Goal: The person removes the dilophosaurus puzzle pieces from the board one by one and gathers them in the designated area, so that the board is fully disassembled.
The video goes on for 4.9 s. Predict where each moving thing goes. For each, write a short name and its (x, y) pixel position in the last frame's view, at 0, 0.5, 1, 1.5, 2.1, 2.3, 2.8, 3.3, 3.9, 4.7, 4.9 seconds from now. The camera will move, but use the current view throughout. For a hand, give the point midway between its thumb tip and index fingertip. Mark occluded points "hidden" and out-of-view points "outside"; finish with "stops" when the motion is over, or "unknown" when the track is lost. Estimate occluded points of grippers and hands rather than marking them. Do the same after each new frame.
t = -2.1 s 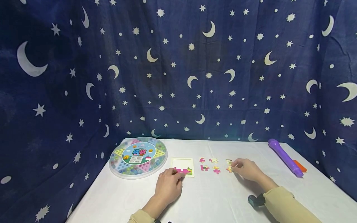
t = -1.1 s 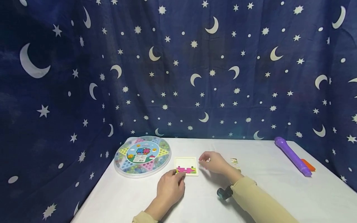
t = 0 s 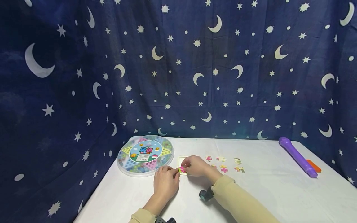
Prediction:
pink and green corner puzzle piece: (182, 170) (183, 169) (182, 168) (186, 165) (210, 161) (219, 166) (214, 176) (214, 177) hidden hidden hidden
right hand: (184, 170) (185, 168) (184, 168) (188, 164) (213, 161) (219, 166) (217, 174) (216, 175) (201, 170) (189, 172) (190, 171)

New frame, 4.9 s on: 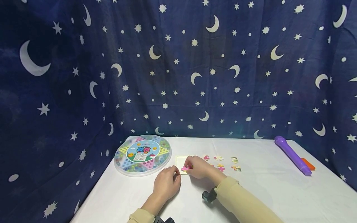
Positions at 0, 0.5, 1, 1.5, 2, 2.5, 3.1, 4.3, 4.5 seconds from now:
mostly pink edge puzzle piece: (186, 168) (187, 168) (187, 168) (187, 165) (206, 163) (219, 166) (222, 175) hidden hidden
right hand: (188, 171) (188, 170) (188, 170) (188, 169) (207, 166) (222, 169) (225, 175) (197, 171) (195, 169)

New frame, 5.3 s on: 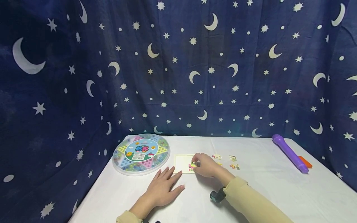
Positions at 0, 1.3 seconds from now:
green puzzle piece with pink patch: (192, 166) (220, 167)
right hand: (194, 167) (223, 167)

